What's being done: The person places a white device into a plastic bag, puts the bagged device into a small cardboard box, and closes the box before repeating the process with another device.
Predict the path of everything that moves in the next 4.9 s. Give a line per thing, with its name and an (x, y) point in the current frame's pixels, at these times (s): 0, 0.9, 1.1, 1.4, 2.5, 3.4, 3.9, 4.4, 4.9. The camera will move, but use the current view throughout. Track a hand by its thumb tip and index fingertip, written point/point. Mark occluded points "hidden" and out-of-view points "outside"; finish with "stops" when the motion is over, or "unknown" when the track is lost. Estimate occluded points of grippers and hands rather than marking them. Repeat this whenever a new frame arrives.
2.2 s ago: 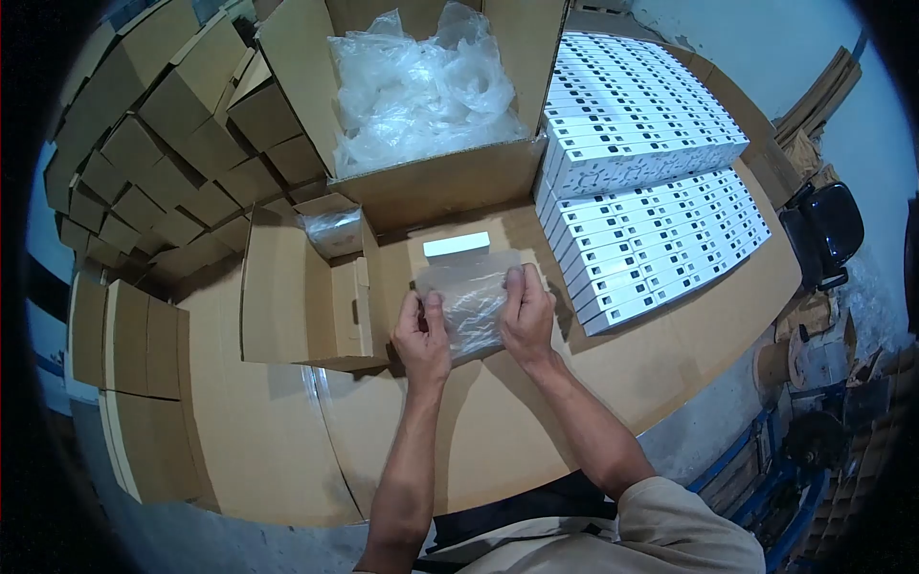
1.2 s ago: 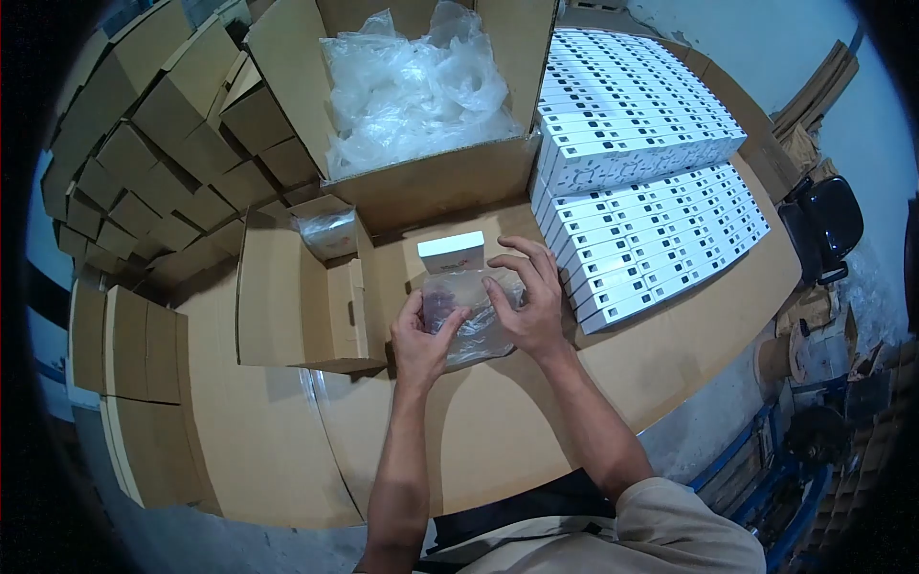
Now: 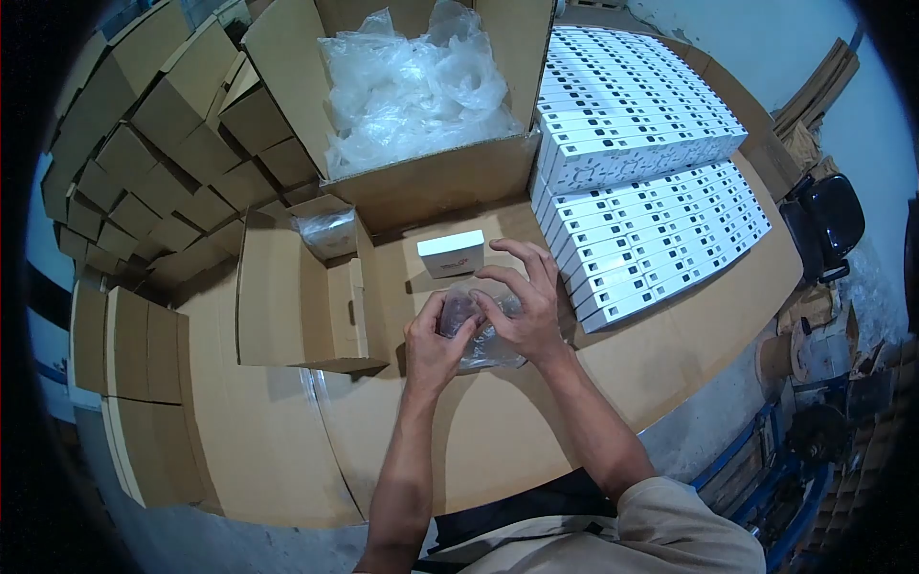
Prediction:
white square device with logo: (452, 254) (452, 254) (452, 254) (452, 254) (452, 254) (467, 221) (471, 228) (468, 255) (466, 274)
clear plastic bag: (481, 324) (475, 322) (473, 330) (464, 322) (473, 309) (459, 300) (460, 305) (462, 309) (465, 310)
left hand: (475, 319)/(461, 301) (464, 312)/(449, 297) (468, 317)/(452, 300) (480, 331)/(461, 300) (476, 333)/(455, 305) (464, 318)/(441, 291) (463, 318)/(441, 289) (464, 318)/(442, 294) (459, 306)/(447, 290)
right hand: (479, 297)/(483, 281) (479, 310)/(481, 299) (475, 317)/(475, 301) (474, 326)/(473, 305) (493, 245)/(483, 233) (495, 238)/(509, 217) (508, 237)/(521, 223) (504, 246)/(513, 230) (493, 258)/(498, 241)

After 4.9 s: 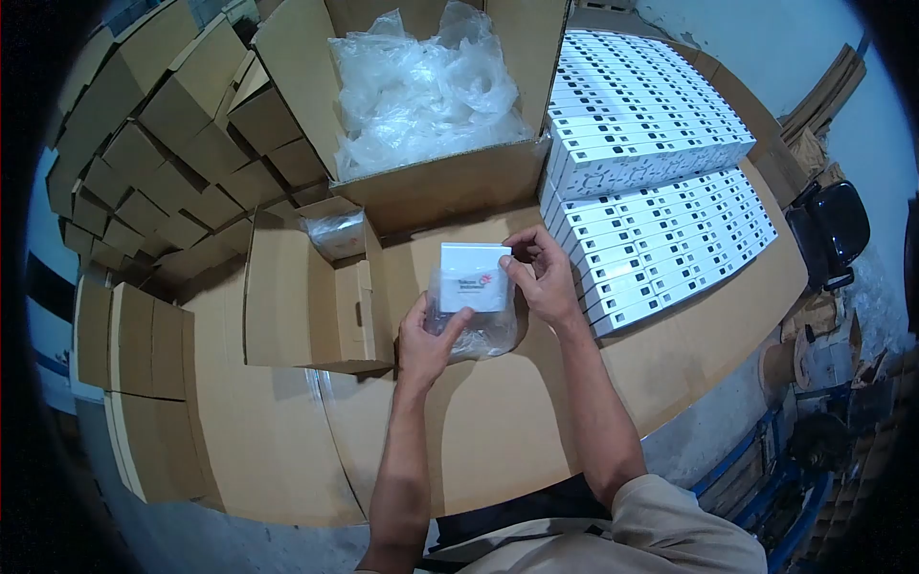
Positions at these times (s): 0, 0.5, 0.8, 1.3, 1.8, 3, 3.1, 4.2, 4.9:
white square device with logo: (474, 278) (460, 279) (463, 291) (466, 308) (465, 302) (472, 309) (473, 309) (472, 311) (476, 303)
clear plastic bag: (472, 314) (464, 313) (465, 310) (465, 307) (459, 296) (467, 305) (467, 303) (462, 308) (473, 303)
left hand: (467, 310)/(455, 294) (437, 292)/(441, 288) (421, 291)/(440, 290) (417, 289)/(438, 279) (407, 285)/(431, 269) (446, 294)/(435, 305) (446, 293)/(433, 302) (447, 299)/(419, 286) (465, 308)/(460, 293)
right hand: (501, 262)/(507, 246) (483, 303)/(482, 247) (484, 300)/(480, 255) (489, 290)/(484, 276) (493, 269)/(490, 237) (489, 290)/(501, 294) (490, 289)/(504, 292) (491, 313)/(482, 288) (496, 306)/(488, 281)

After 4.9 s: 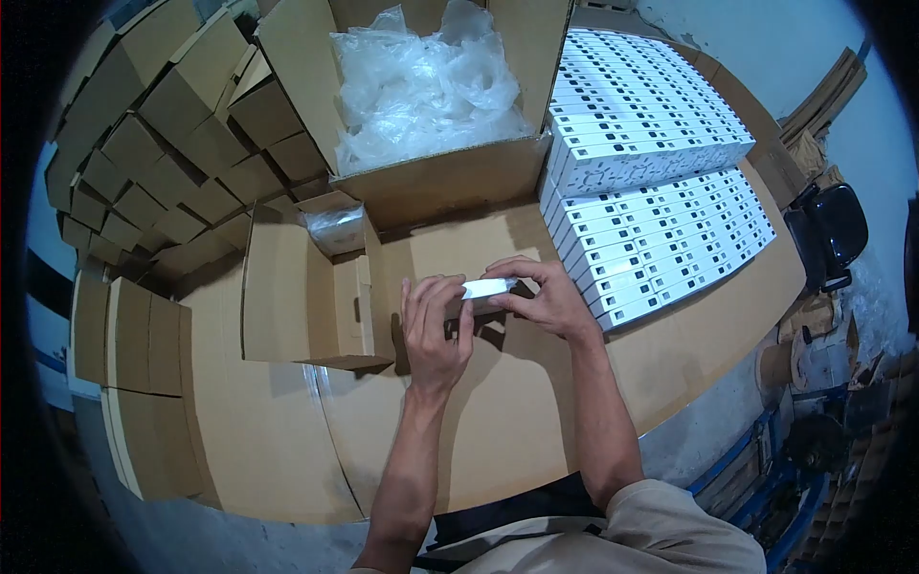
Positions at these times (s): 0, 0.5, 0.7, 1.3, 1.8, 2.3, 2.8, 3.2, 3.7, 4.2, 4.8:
white square device with logo: (475, 298) (471, 296) (475, 286) (352, 209) (333, 223) (335, 235) stops
clear plastic bag: (472, 298) (466, 297) (465, 286) (342, 211) (325, 224) (330, 234) (331, 234) (328, 234) (334, 229) stops
white square device with logo: (630, 310) (630, 310) (630, 310) (630, 310) (630, 310) (630, 310) (630, 310) (630, 310) (630, 310) (630, 310) (622, 345)
left hand: (465, 304)/(460, 289) (461, 302)/(436, 272) (462, 318)/(413, 278) (475, 424)/(450, 379) (472, 424)/(449, 380) (473, 425)/(449, 382) (473, 421)/(450, 377) (478, 371)/(456, 332) (470, 296)/(455, 262) stops
right hand: (495, 302)/(488, 277) (499, 298)/(487, 278) (498, 287)/(492, 267) (388, 217)/(387, 194) (359, 218)/(345, 202) (353, 233)/(344, 222) (358, 233)/(352, 230) (373, 265)/(347, 225) (582, 315)/(592, 254) (625, 356)/(637, 317) (640, 367)/(643, 341)

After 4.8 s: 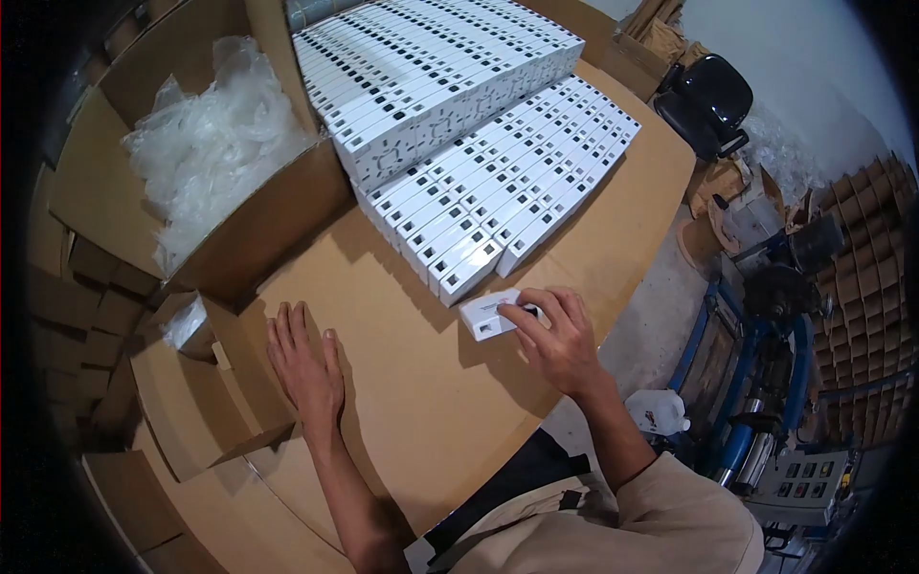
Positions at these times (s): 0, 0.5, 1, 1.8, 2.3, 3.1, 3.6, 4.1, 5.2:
white square device with logo: (495, 314) (370, 331) (298, 309) (306, 304) (307, 307) (296, 310) stops
left hand: (323, 336)/(299, 307) (298, 334)/(294, 319) (265, 330)/(269, 314) (292, 337)/(273, 320) (295, 339)/(274, 322) (225, 228)/(215, 216) (265, 149)/(258, 135) (243, 117)/(228, 117) (219, 133)/(213, 120)
right hand: (521, 331)/(507, 307) (383, 348)/(363, 320) (312, 323)/(298, 310) (331, 308)/(330, 282) (335, 308)/(332, 282) (355, 297)/(336, 264) stops

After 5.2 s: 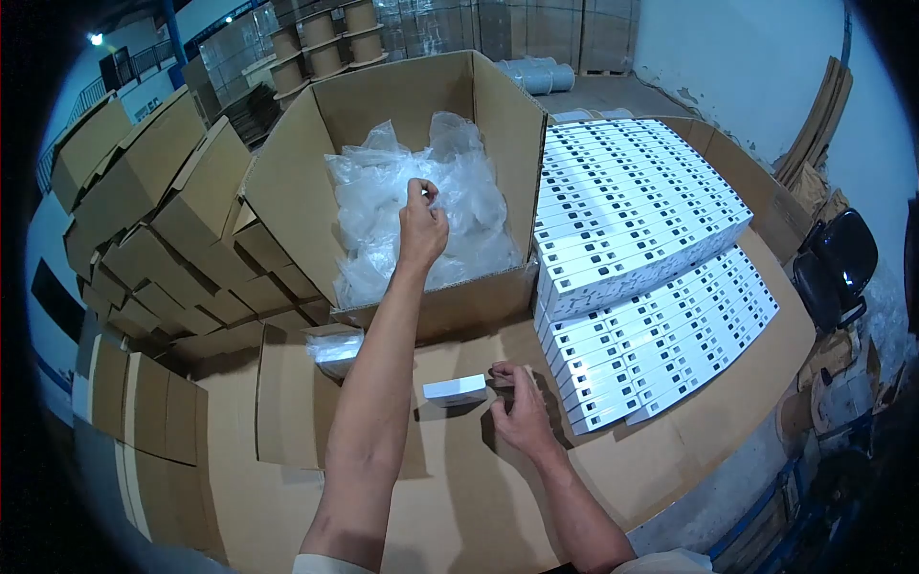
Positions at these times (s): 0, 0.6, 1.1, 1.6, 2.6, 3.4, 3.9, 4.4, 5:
clear plastic bag: (431, 201) (432, 207) (377, 239) (462, 443) (472, 431) (467, 443) (479, 444) (470, 448) (463, 429)
left hand: (433, 207)/(430, 191) (449, 196)/(435, 191) (396, 196)/(374, 190) (452, 416)/(434, 411) (450, 425)/(451, 422) (424, 426)/(427, 423) (453, 426)/(457, 423) (440, 422)/(439, 420) (434, 424)/(444, 436)
right hand: (501, 399)/(500, 368) (502, 400)/(501, 367) (503, 400)/(501, 370) (515, 420)/(513, 392) (494, 420)/(495, 421) (489, 426)/(494, 418) (506, 416)/(511, 412) (504, 412)/(507, 413) (486, 428)/(489, 427)

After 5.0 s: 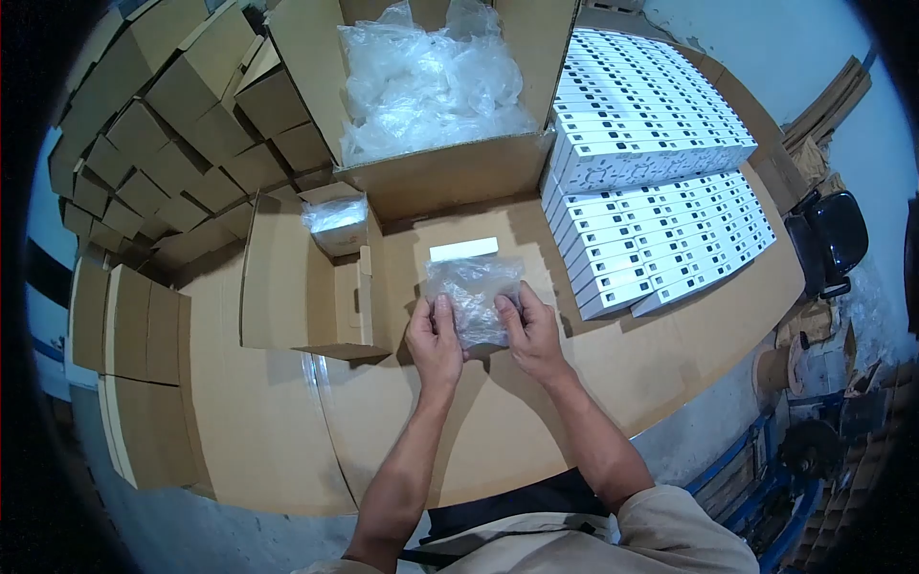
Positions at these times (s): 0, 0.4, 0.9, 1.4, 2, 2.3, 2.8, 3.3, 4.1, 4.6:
clear plastic bag: (472, 300) (477, 304) (482, 316) (483, 321) (478, 322) (474, 329) (475, 332) (474, 338) (477, 316) (475, 314)
left hand: (440, 295)/(450, 311) (434, 294)/(437, 314) (451, 295)/(455, 300) (459, 302)/(458, 298) (475, 311)/(468, 297) (480, 321)/(473, 306) (490, 341)/(484, 322) (492, 342)/(479, 325) (484, 329)/(473, 317) (481, 329)/(469, 315)
right hand: (498, 297)/(501, 299) (501, 298)/(510, 301) (504, 296)/(504, 305) (511, 294)/(517, 271) (505, 300)/(508, 291) (493, 314)/(494, 299) (490, 329)/(484, 311) (468, 324)/(470, 306) (516, 245)/(504, 236) (492, 267)/(489, 241)

